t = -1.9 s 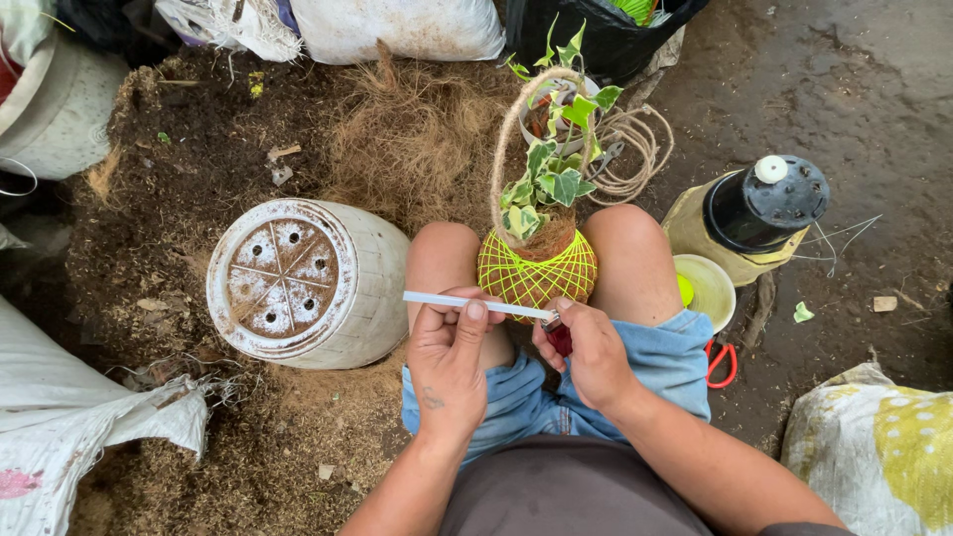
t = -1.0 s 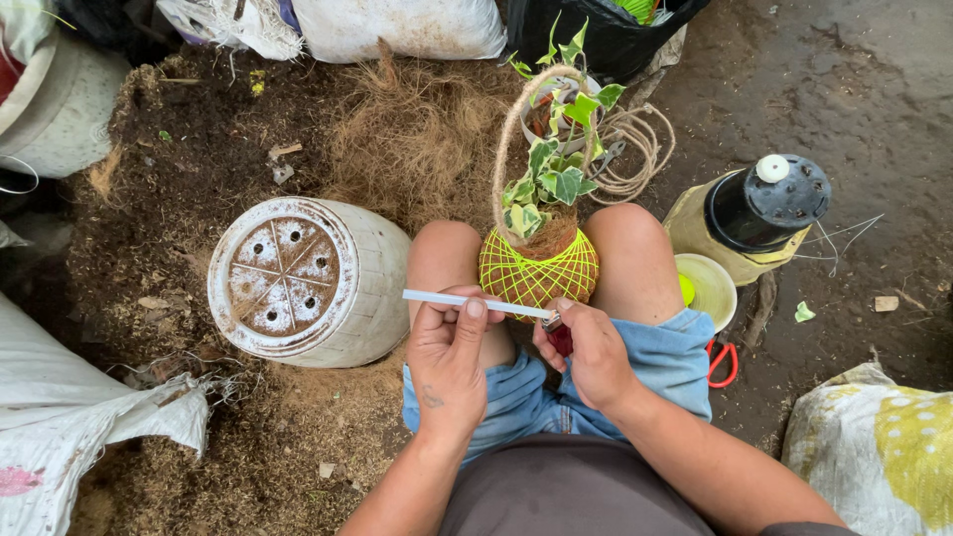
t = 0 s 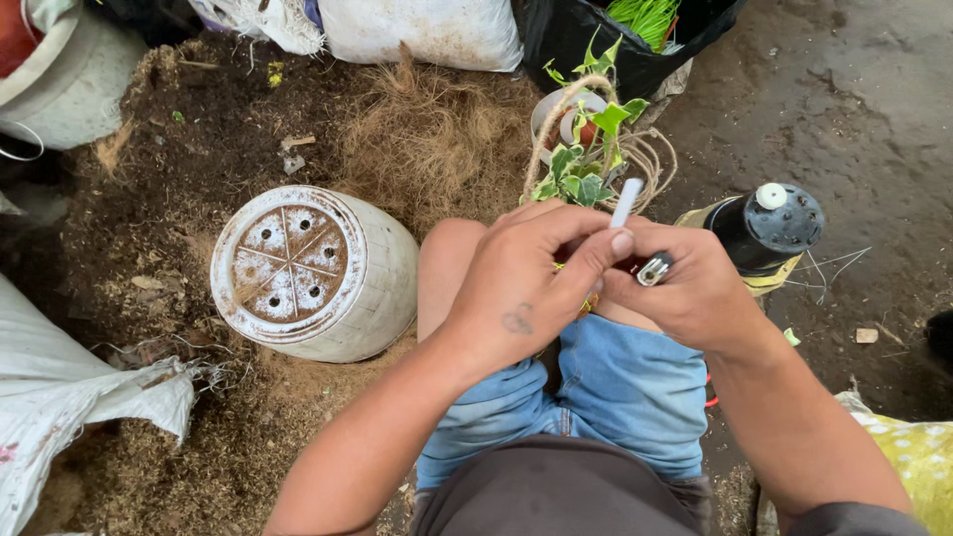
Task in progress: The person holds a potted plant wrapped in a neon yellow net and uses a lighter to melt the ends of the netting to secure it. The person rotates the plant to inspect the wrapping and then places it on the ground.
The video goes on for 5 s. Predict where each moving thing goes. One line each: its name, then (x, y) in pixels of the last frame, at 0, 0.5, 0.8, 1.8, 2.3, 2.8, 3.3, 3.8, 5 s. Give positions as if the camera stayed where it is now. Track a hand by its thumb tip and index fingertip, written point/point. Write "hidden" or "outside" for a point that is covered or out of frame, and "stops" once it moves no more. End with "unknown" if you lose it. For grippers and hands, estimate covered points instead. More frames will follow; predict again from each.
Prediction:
ivy plant ball in neon yellow net: (563, 246) (548, 270) (536, 269) (542, 271) (542, 270) (543, 268) (545, 268) (557, 275) (540, 269)
white glue stick: (616, 220) (635, 261) (652, 266) (616, 282) (613, 283) (633, 270) (621, 236) (635, 232) (654, 234)
red lighter: (652, 271) (636, 284) (651, 289) (617, 299) (612, 300) (634, 288) (635, 254) (663, 241) (680, 256)
left hand: (615, 247)/(612, 238) (556, 300)/(511, 237) (550, 294)/(527, 249) (553, 300)/(527, 254) (552, 299)/(526, 253) (554, 299)/(522, 249) (573, 332)/(491, 237) (554, 336)/(518, 236) (539, 326)/(489, 213)
right hand: (602, 276)/(595, 257) (596, 272)/(594, 259) (609, 271)/(612, 260) (582, 278)/(580, 263) (584, 278)/(581, 264) (597, 270)/(598, 258) (620, 239)/(615, 248) (629, 244)/(614, 246) (632, 247)/(618, 241)

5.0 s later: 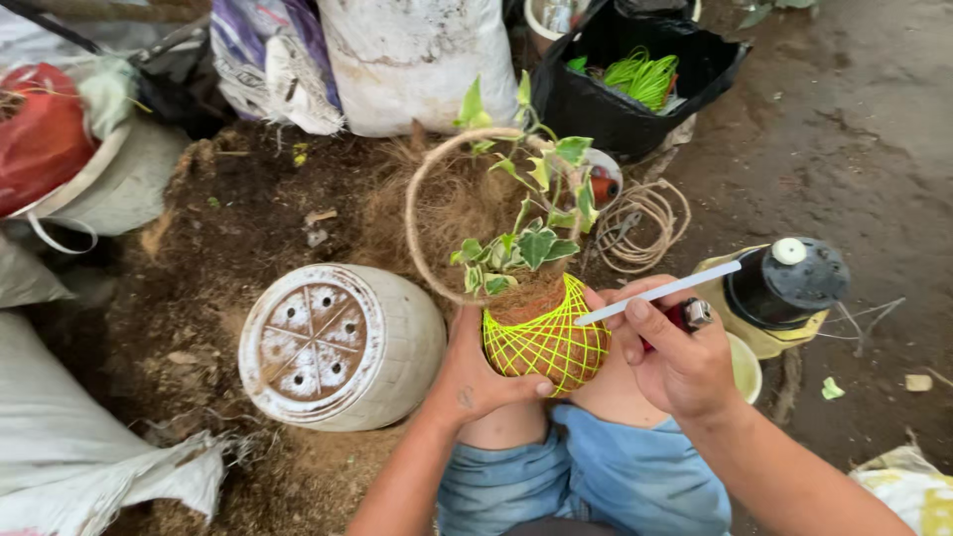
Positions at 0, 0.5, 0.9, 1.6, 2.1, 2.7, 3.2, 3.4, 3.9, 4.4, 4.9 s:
white glue stick: (658, 293) (653, 316) (632, 332) (630, 341) (633, 335) (630, 341) (627, 331) (630, 329) (629, 341) (619, 350) (640, 296)
red lighter: (686, 316) (671, 342) (644, 355) (642, 365) (646, 360) (641, 365) (639, 358) (642, 355) (638, 365) (631, 377) (664, 319)
right hand: (637, 307)/(622, 301) (615, 325)/(612, 310) (594, 330)/(594, 316) (596, 333)/(590, 317) (595, 327)/(592, 314) (600, 330)/(591, 314) (594, 329)/(590, 313) (597, 323)/(593, 310) (601, 331)/(587, 313) (602, 347)/(580, 321) (616, 302)/(611, 286)

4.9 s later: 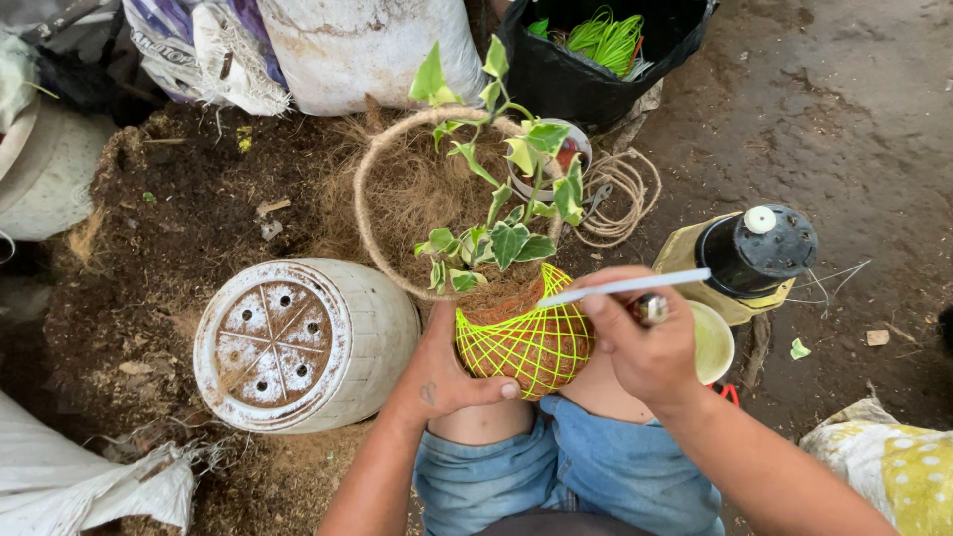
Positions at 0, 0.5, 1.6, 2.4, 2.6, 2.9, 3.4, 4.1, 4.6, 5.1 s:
ivy plant ball in neon yellow net: (523, 332) (522, 329) (527, 285) (521, 303) (521, 302) (518, 308) (528, 315) stops
white glue stick: (622, 286) (640, 239) (720, 255) (623, 273) (614, 266) (606, 265) (628, 282) (637, 301) (511, 419) (446, 400)
red lighter: (648, 310) (644, 272) (724, 292) (640, 297) (636, 290) (627, 288) (646, 306) (657, 325) (564, 449) (574, 374)
left hand: (516, 386)/(468, 266) (511, 384)/(460, 269) (450, 302)/(502, 259) (513, 324)/(462, 279) (540, 355)/(463, 288) (537, 370)/(453, 298) (546, 385)/(468, 311) (531, 379)/(457, 320) (527, 444)/(521, 412) (431, 404)/(442, 386)
right hand: (597, 294)/(592, 277) (636, 247)/(616, 250) (733, 258)/(708, 270) (637, 270)/(616, 281) (624, 266)/(608, 278) (615, 264)/(599, 275) (634, 282)/(618, 290) (641, 308)/(626, 312) (526, 446)/(522, 428) (579, 379)/(564, 369)

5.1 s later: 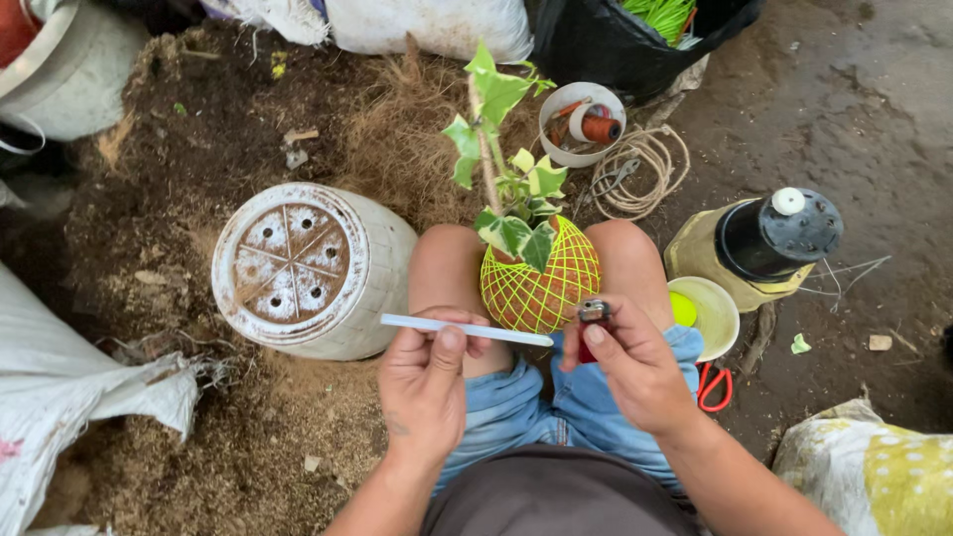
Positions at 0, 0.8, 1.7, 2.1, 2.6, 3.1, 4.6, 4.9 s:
white glue stick: (466, 331) (495, 322) (497, 324) (497, 323) (496, 321) (498, 323) (540, 356) (597, 377)
red lighter: (591, 329) (582, 345) (583, 340) (584, 338) (582, 341) (582, 341) (642, 393) (629, 405)
left hand: (452, 332)/(463, 318) (487, 324)/(485, 309) (491, 330)/(489, 312) (492, 331)/(488, 311) (488, 330)/(485, 310) (492, 329)/(488, 310) (551, 363)/(548, 352) (596, 396)/(585, 362)
right hand: (595, 334)/(582, 323) (595, 317)/(573, 348) (597, 312)/(570, 343) (599, 310)/(570, 337) (597, 310)/(569, 341) (595, 311)/(568, 342) (585, 396)/(590, 360) (583, 390)/(587, 366)

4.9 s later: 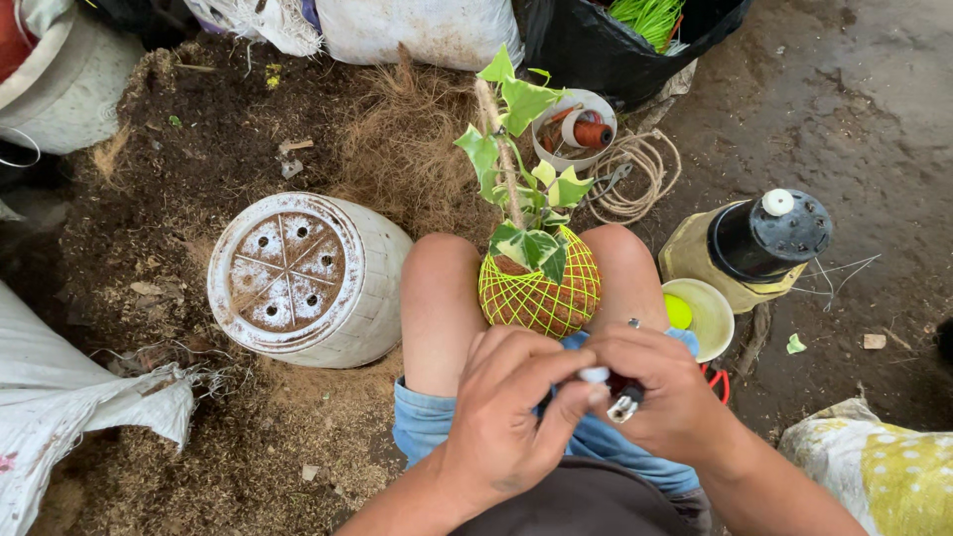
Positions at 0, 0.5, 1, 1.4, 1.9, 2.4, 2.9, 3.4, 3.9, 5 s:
white glue stick: (591, 375) (657, 239) (634, 229) (624, 227) (618, 231) (619, 233) (617, 238) (619, 240) (619, 250) (618, 262)
red lighter: (624, 402) (686, 260) (650, 258) (641, 256) (632, 258) (632, 261) (629, 265) (629, 269) (626, 276) (626, 287)
left hand: (591, 394)/(579, 360) (557, 330)/(476, 242) (553, 340)/(479, 243) (555, 332)/(477, 232) (556, 334)/(496, 241) (559, 334)/(497, 239) (559, 337)/(496, 244) (561, 336)/(496, 246) (560, 339)/(503, 247) (562, 337)/(494, 243)
right hand: (578, 389)/(581, 365) (643, 246)/(630, 233) (603, 242)/(597, 241) (592, 240)/(590, 239) (586, 244)/(588, 239) (585, 246)/(588, 242) (585, 249)/(595, 245) (584, 252)/(593, 249) (582, 254)/(586, 250) (583, 258)/(586, 249)

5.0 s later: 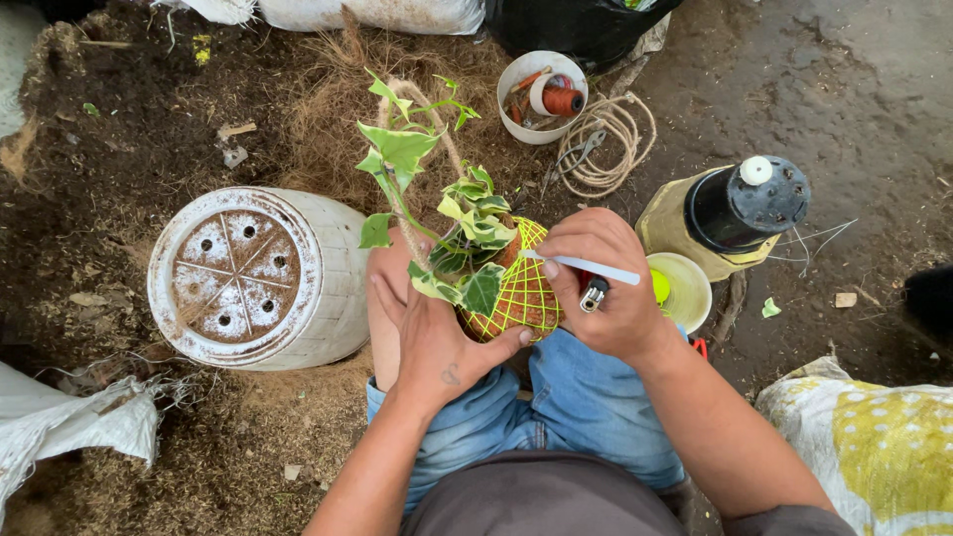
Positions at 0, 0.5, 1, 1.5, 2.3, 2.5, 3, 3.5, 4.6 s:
white glue stick: (582, 265) (591, 242) (596, 227) (589, 226) (582, 235) (577, 240) (566, 261) (550, 289) (541, 156)
red lighter: (591, 292) (606, 270) (623, 246) (620, 242) (595, 261) (587, 266) (574, 286) hidden (547, 167)
left hand: (529, 339)/(451, 242) (528, 340)/(454, 242) (532, 339)/(439, 240) (534, 323)/(443, 237) (540, 332)/(456, 239) (540, 330)/(455, 238) (539, 329)/(459, 239) (537, 326)/(457, 234) (445, 303)/(470, 272)
right hand: (545, 261)/(547, 253) (555, 251)/(559, 243) (566, 240)/(570, 228) (566, 238)/(567, 229) (545, 248)/(554, 242) (536, 253)/(548, 248) (531, 259)/(534, 252) (559, 282)/(534, 270) (515, 164)/(515, 151)

